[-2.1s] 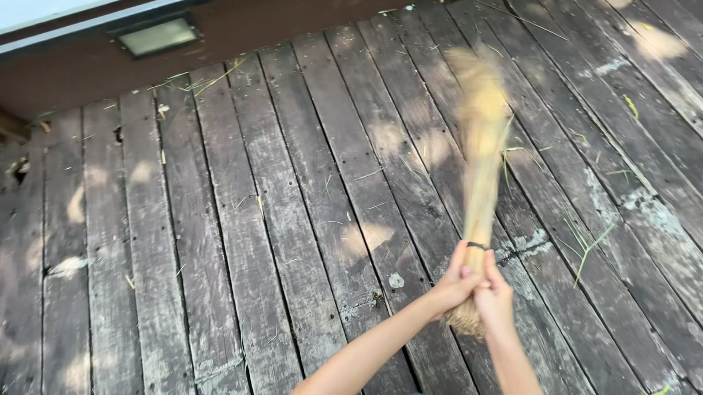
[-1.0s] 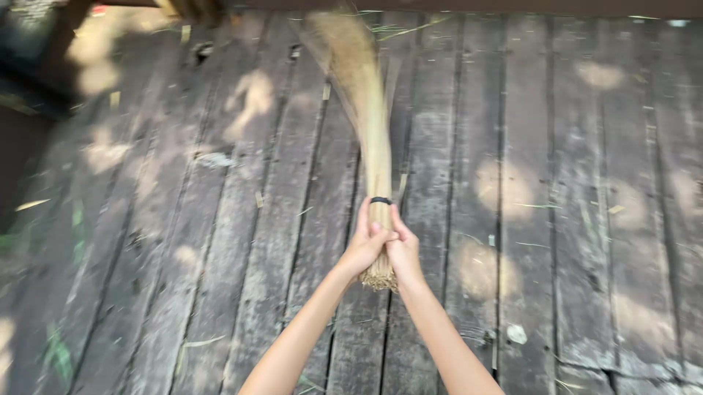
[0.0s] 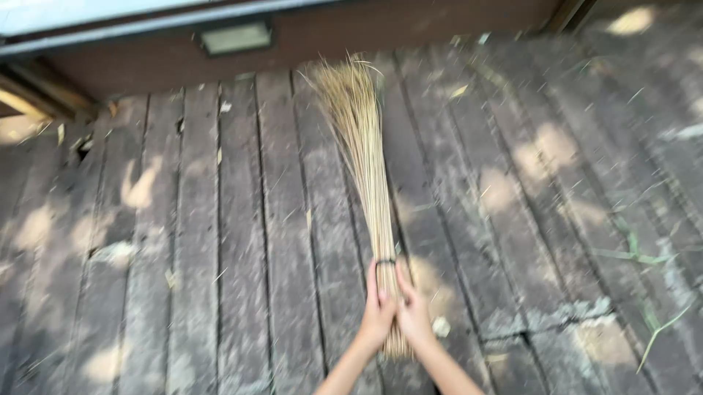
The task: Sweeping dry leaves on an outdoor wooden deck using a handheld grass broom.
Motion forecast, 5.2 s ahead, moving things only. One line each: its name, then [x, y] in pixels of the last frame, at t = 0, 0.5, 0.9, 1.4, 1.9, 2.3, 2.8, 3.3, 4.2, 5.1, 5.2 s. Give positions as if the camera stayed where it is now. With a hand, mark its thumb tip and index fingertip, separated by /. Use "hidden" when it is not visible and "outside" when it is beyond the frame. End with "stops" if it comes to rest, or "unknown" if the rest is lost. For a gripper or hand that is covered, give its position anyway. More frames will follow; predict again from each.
straw grass broom with black band: [373, 203] [353, 234] [414, 232] [387, 219] [601, 270] [484, 240] outside [613, 344] outside outside [665, 366]
left hand: [390, 301]/[374, 262] [407, 345]/[368, 303] [466, 358]/[420, 305] [456, 348]/[402, 293] outside/[569, 317] [553, 380]/[490, 311] outside outside outside outside outside
right hand: [387, 295]/[395, 267] [380, 343]/[388, 300] [435, 343]/[447, 309] [424, 337]/[430, 294] [562, 364]/[587, 342] [507, 358]/[513, 321] outside outside outside outside outside

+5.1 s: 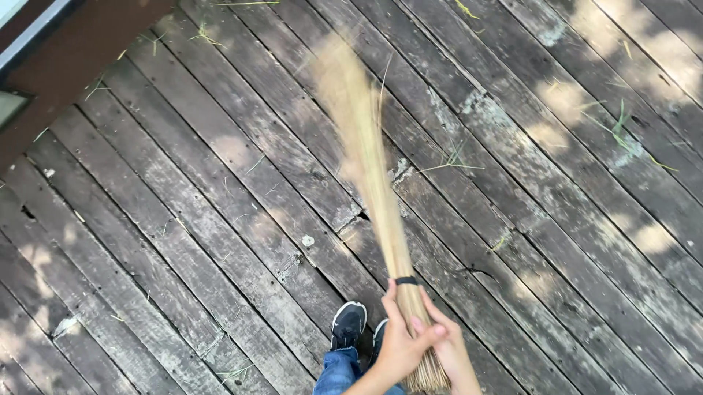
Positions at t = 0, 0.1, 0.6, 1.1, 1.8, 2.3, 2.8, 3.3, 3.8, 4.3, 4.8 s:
straw grass broom with black band: [381, 208] [367, 212] [509, 181] [275, 202] [448, 242] [559, 239] [434, 221] [639, 271] [401, 229] [373, 219] [226, 256]
left hand: [440, 326]/[390, 280] [422, 302]/[383, 272] [493, 319]/[476, 245] [336, 326]/[300, 261] outside/[450, 320] [537, 382]/[532, 292] [456, 394]/[435, 298] [600, 393]/[610, 312] outside/[403, 337] [379, 367]/[371, 284] [282, 368]/[254, 305]
right hand: [414, 324]/[420, 292] [406, 304]/[409, 280] [464, 291]/[503, 259] [308, 297]/[317, 254] [441, 369]/[465, 317] [518, 317]/[545, 296] [428, 339]/[444, 293] [590, 340]/[608, 326] [398, 381]/[420, 322] [366, 320]/[392, 278] [263, 337]/[278, 297]

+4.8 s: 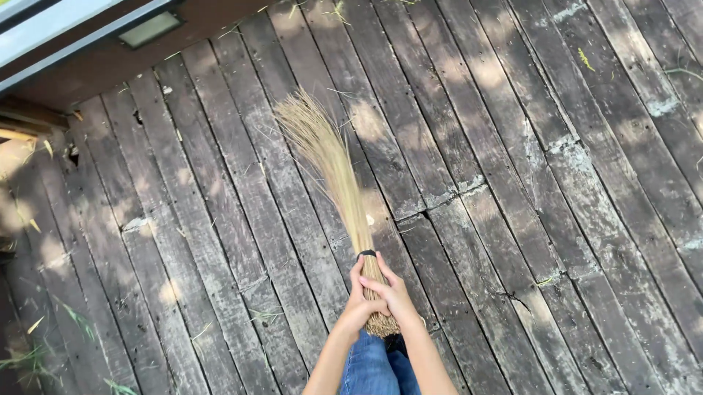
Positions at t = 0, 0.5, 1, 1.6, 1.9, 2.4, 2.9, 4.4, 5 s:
straw grass broom with black band: [351, 208] [517, 213] [423, 99] [431, 72] [501, 56] [565, 47] [663, 103] [595, 16] outside
left hand: [382, 310]/[363, 255] [486, 364]/[493, 282] [435, 183]/[420, 134] [456, 173]/[430, 114] [474, 145]/[481, 96] [558, 171]/[546, 97] [581, 178]/[610, 131] [569, 92]/[564, 56] [665, 81]/[657, 22]
right hand: [365, 282]/[376, 256] [474, 315]/[505, 284] [409, 156]/[426, 141] [418, 149]/[431, 127] [463, 112]/[481, 109] [526, 133]/[544, 115] [591, 139]/[620, 143] [563, 69]/[569, 76] [621, 56]/[632, 59]

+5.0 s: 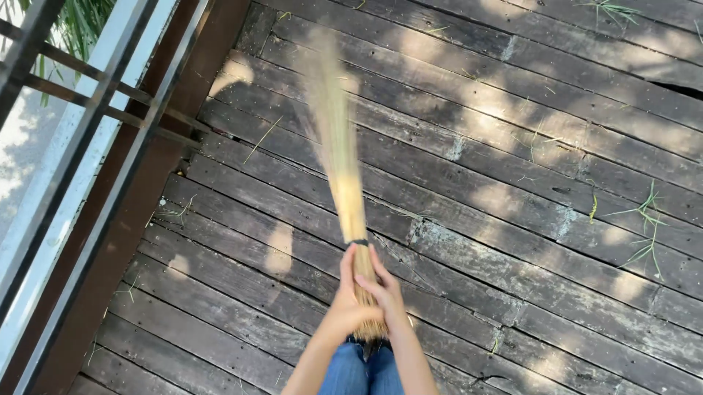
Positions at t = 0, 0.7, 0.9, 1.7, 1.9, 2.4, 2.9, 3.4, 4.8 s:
straw grass broom with black band: [346, 187] [461, 157] [340, 154] [459, 106] [494, 119] [667, 130] outside outside outside
left hand: [387, 317]/[354, 242] [470, 303]/[456, 218] [395, 244]/[357, 194] [499, 230]/[462, 161] [506, 218]/[489, 168] [669, 280]/[661, 191] outside/[701, 254] outside [687, 165]/[649, 172]
right hand: [354, 278]/[370, 248] [444, 266]/[464, 232] [375, 222]/[370, 197] [452, 202]/[464, 182] [478, 191]/[492, 184] [611, 248]/[625, 228] [669, 292]/[670, 279] outside outside

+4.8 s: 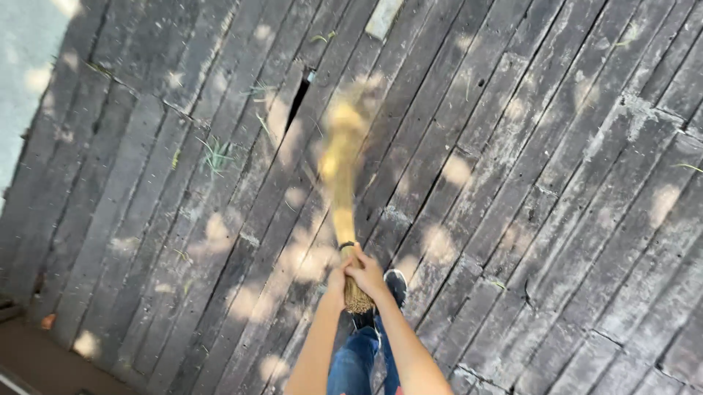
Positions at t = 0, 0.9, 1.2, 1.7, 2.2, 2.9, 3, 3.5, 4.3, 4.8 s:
straw grass broom with black band: [342, 197] [364, 124] [292, 113] [338, 211] [256, 257] [217, 291] [205, 292] [123, 263] [150, 240] [71, 174]
left hand: [353, 258]/[356, 261] [381, 183]/[387, 189] [303, 175]/[313, 181] [322, 278]/[332, 272] [214, 321]/[231, 314] [186, 340]/[203, 342] [183, 344]/[199, 343] [102, 302]/[122, 303] [135, 277]/[152, 275] [95, 241]/[114, 242]
right hand: [343, 261]/[360, 234] [356, 196]/[356, 190] [291, 191]/[310, 163] [317, 281]/[332, 265] [206, 330]/[238, 311] [183, 351]/[214, 335] [168, 360]/[203, 340] [95, 301]/[124, 290] [113, 277]/[136, 269] [47, 233]/[71, 217]

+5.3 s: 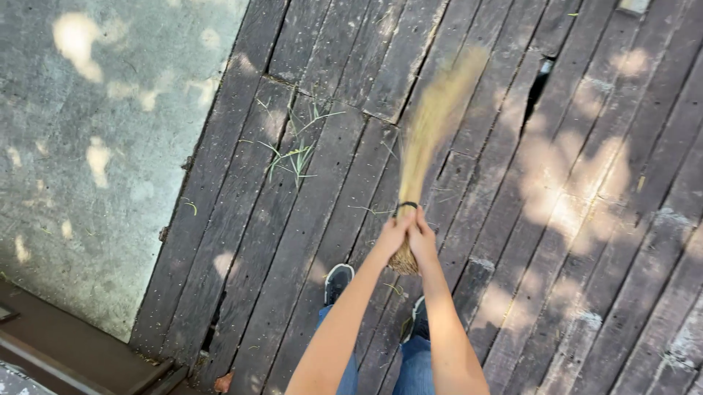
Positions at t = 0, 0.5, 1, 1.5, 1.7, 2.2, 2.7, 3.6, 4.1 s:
straw grass broom with black band: [416, 159] [363, 182] [283, 177] [299, 220] [369, 332] [263, 237] [294, 365] [207, 226] [166, 179]
left hand: [418, 213]/[408, 224] [344, 284]/[341, 269] [248, 221]/[258, 240] [271, 305]/[279, 294] [295, 374]/[295, 371] [213, 284]/[214, 282] [196, 394]/[206, 387] [124, 332]/[166, 279] [132, 247]/[145, 237]
right hand: [408, 217]/[417, 208] [337, 287]/[356, 266] [257, 231]/[276, 222] [256, 315]/[283, 288] [276, 386]/[312, 379] [204, 292]/[228, 282] outside [141, 291]/[185, 279] [97, 217]/[146, 207]

